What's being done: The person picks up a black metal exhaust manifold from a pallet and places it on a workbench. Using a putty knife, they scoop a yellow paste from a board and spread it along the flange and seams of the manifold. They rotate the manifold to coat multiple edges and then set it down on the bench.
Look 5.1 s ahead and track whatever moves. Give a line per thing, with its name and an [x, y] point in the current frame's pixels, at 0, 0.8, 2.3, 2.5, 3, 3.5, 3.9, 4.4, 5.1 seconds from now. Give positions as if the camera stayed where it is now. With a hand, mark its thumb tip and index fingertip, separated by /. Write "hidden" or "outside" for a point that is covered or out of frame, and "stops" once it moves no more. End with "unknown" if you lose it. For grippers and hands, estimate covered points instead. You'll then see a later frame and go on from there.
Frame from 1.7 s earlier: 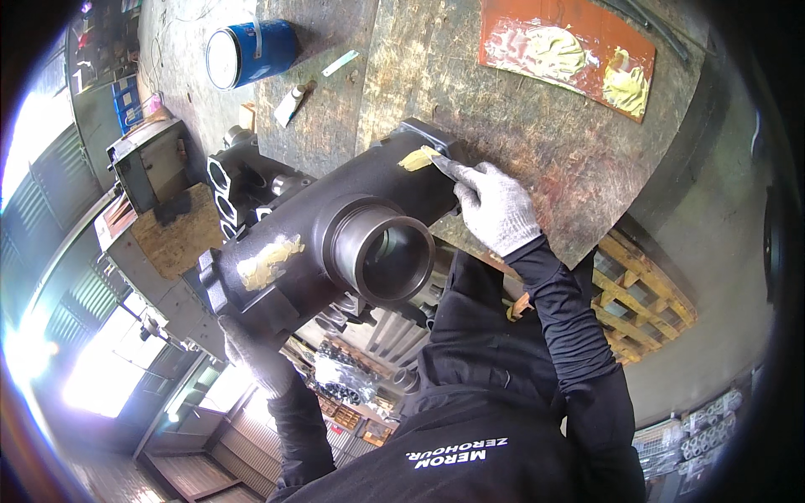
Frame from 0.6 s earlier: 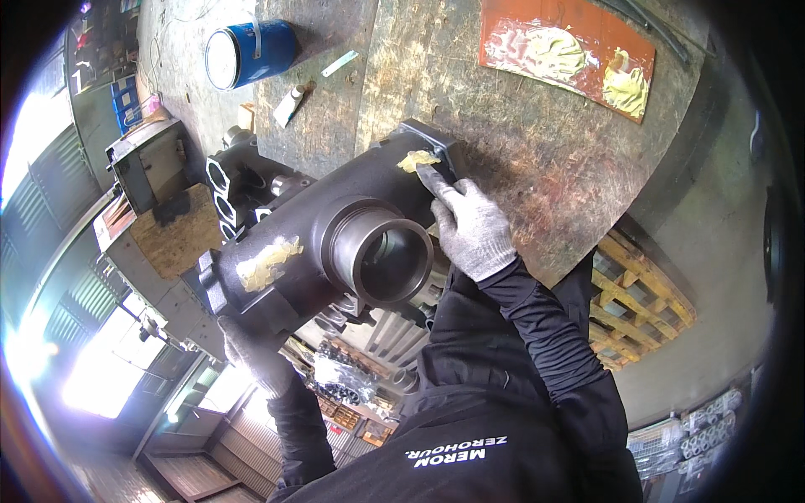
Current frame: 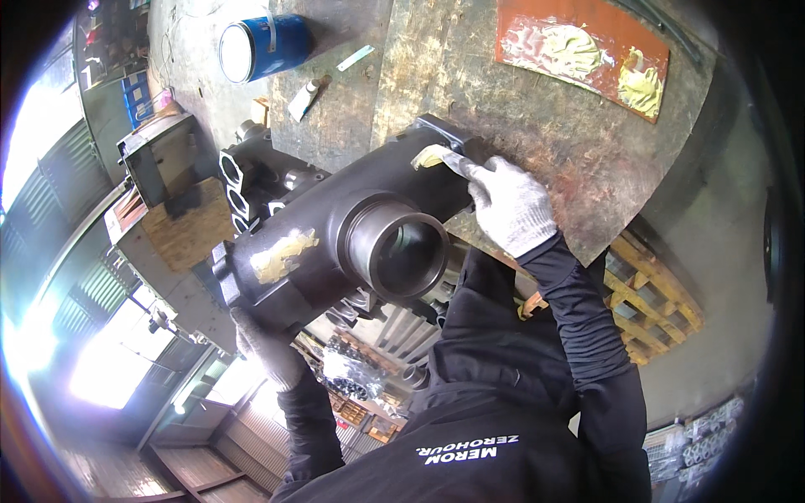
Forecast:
putty knife: [463, 166] [467, 171] [444, 178] [440, 180] [462, 173] [450, 181] [462, 183] [644, 143] [625, 134]
left hand: [231, 311]/[250, 293] [231, 312]/[249, 294] [233, 312]/[255, 295] [234, 311]/[259, 300] [229, 313]/[250, 297] [228, 311]/[252, 295] [228, 308]/[234, 284] [228, 309]/[234, 293] [227, 303]/[243, 288]
right hand: [475, 185]/[461, 163] [472, 199]/[464, 168] [451, 202]/[439, 169] [450, 206]/[434, 173] [469, 196]/[460, 171] [451, 205]/[447, 174] [473, 208]/[466, 174] [635, 154]/[645, 133] [620, 145]/[630, 123]

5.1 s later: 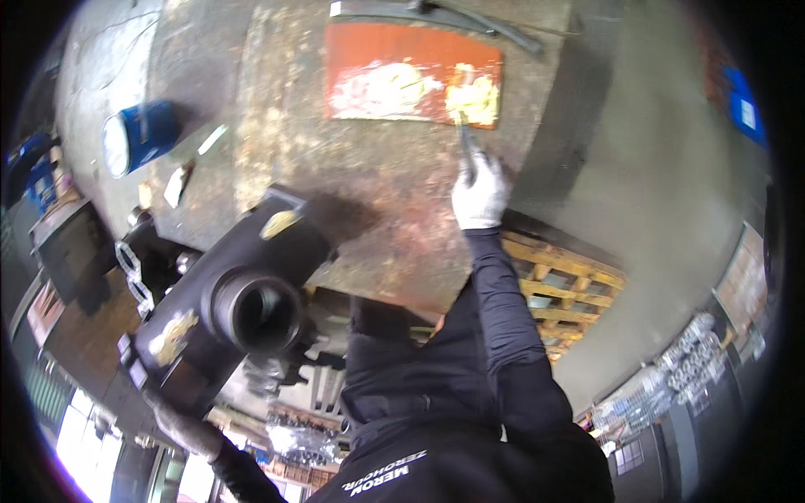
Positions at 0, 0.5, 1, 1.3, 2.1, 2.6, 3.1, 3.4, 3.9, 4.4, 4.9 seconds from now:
black metal exhaust manifold: [233, 302] [226, 305] [225, 305] [226, 304] [226, 305] [225, 305] [225, 304] [224, 304] [222, 305] [226, 305] [230, 318]
putty knife: [468, 148] [320, 229] [321, 238] [315, 226] [308, 231] [279, 255] [291, 249] [303, 247] [321, 238] [343, 257] [366, 282]
left hand: [143, 387]/[154, 372] [144, 396]/[164, 383] [144, 394]/[161, 379] [148, 395]/[164, 382] [146, 394]/[152, 374] [148, 394]/[161, 377] [146, 393]/[162, 375] [144, 392]/[160, 373] [142, 390]/[158, 371] [149, 391]/[165, 375] [236, 396]/[217, 379]
right hand: [464, 160]/[471, 136] [336, 246]/[323, 224] [337, 259]/[320, 235] [325, 244]/[305, 220] [321, 251]/[300, 228] [301, 277]/[274, 250] [307, 270]/[288, 241] [318, 268]/[304, 244] [332, 262]/[325, 240] [355, 278]/[352, 254] [334, 300]/[345, 280]

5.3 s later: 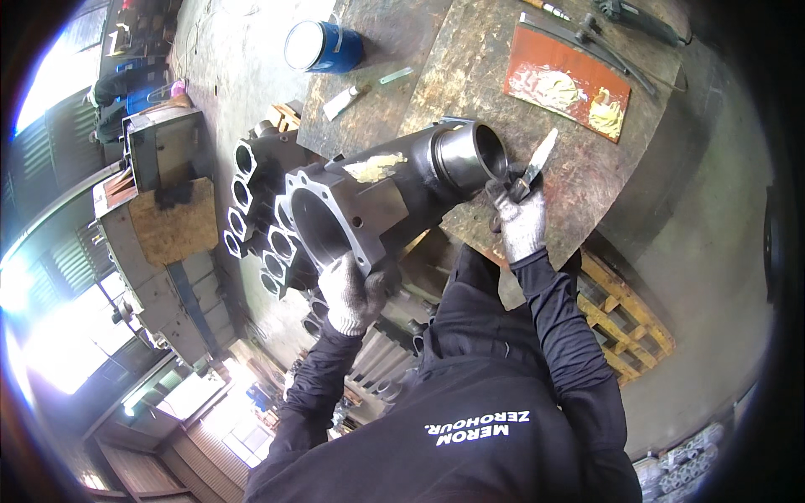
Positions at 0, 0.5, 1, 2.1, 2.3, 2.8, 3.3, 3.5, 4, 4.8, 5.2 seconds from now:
putty knife: [531, 170] [532, 142] [614, 150] [456, 210] [448, 196] [447, 191] [444, 196] [441, 197] [435, 215] [442, 221] [430, 228]
left hand: [380, 269]/[365, 252] [364, 265]/[351, 259] [341, 274]/[338, 262] [381, 267]/[371, 256] [388, 261]/[375, 253] [391, 257]/[377, 253] [388, 260]/[374, 252] [387, 259]/[374, 251] [389, 253]/[378, 249] [376, 252]/[364, 250] [366, 254]/[362, 242]
right hand: [484, 186]/[507, 172] [507, 161]/[522, 144] [609, 163]/[618, 147] [467, 237]/[462, 208] [456, 225]/[450, 193] [455, 223]/[446, 188] [454, 226]/[444, 188] [451, 223]/[440, 188] [446, 248]/[438, 216] [454, 244]/[447, 224] [442, 248]/[429, 241]

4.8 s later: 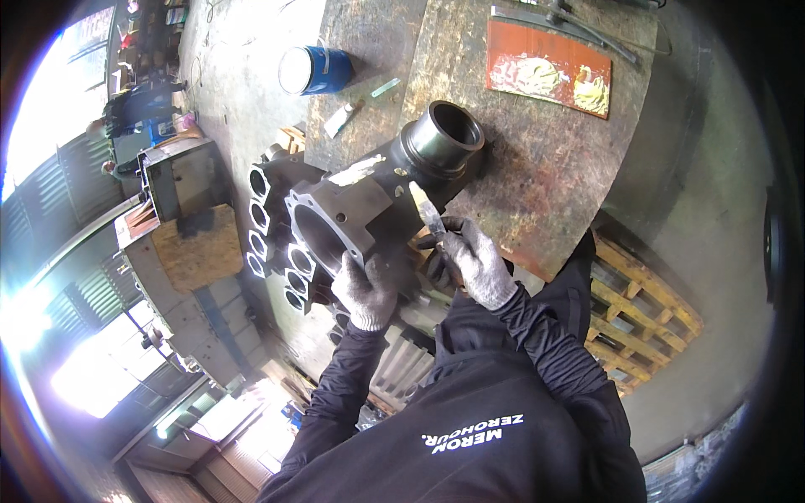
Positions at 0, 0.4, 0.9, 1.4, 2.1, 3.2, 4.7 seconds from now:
black metal exhaust manifold: [384, 195] [382, 195] [383, 194] [383, 193] [387, 195] [363, 196] [373, 180]
putty knife: [431, 219] [425, 228] [418, 211] [429, 220] [538, 239] [543, 202] [512, 119]
left hand: [373, 254]/[363, 254] [364, 257]/[361, 246] [367, 255]/[362, 249] [365, 254]/[362, 245] [353, 271]/[354, 261] [332, 259]/[338, 258] [317, 255]/[312, 252]
right hand: [445, 239]/[437, 221] [438, 245]/[427, 241] [429, 240]/[432, 218] [438, 243]/[440, 222] [526, 262]/[546, 246] [530, 215]/[534, 210] [519, 132]/[512, 129]

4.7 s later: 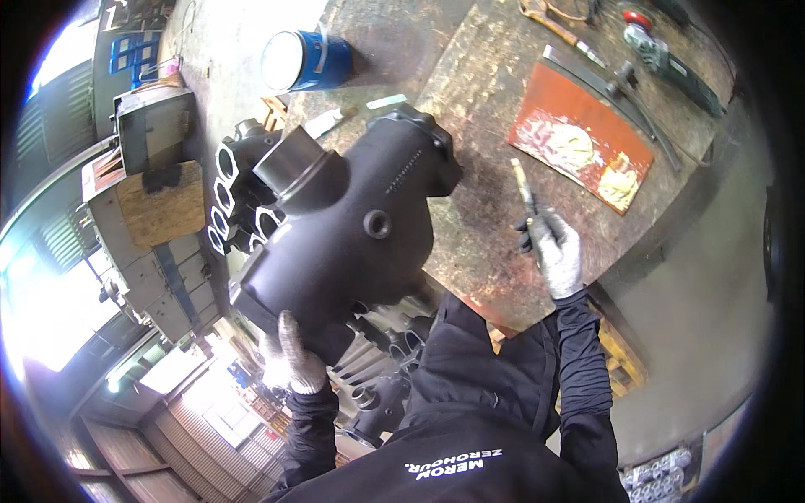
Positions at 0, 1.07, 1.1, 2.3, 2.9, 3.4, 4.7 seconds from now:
black metal exhaust manifold: [352, 233] [341, 234] [341, 234] [339, 241] [335, 225] [337, 235] [422, 282]
putty knife: [528, 199] [395, 177] [393, 174] [405, 168] [505, 233] [506, 225] [618, 290]
left hand: [283, 319]/[277, 307] [294, 325]/[285, 307] [295, 326]/[285, 307] [304, 320]/[294, 303] [265, 283]/[266, 273] [257, 287]/[268, 285] [426, 381]/[412, 349]
right hand: [532, 220]/[524, 208] [419, 192]/[399, 168] [418, 191]/[399, 167] [432, 185]/[419, 164] [502, 251]/[504, 234] [492, 235]/[494, 226] [568, 299]/[580, 285]

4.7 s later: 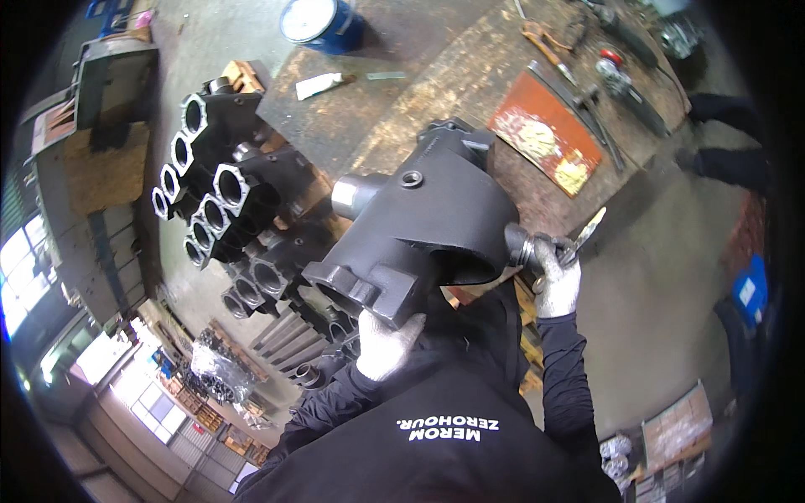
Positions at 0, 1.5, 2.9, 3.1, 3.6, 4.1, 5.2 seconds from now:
black metal exhaust manifold: [418, 226] [374, 210] [348, 181] [359, 177] [366, 182] [371, 185] [430, 170]
putty knife: [579, 240] [550, 238] [547, 232] [553, 235] [557, 226] [579, 211] [617, 183]
left hand: [421, 320]/[406, 290] [276, 252]/[292, 244] [255, 197]/[265, 198] [264, 201]/[270, 202] [280, 218]/[275, 212] [260, 189]/[271, 192] [397, 143]/[358, 148]
right hand: [540, 246]/[546, 239] [521, 241]/[528, 244] [532, 240]/[543, 235] [541, 232]/[550, 228] [547, 237]/[548, 232] [574, 223]/[582, 222] [543, 172]/[546, 164]

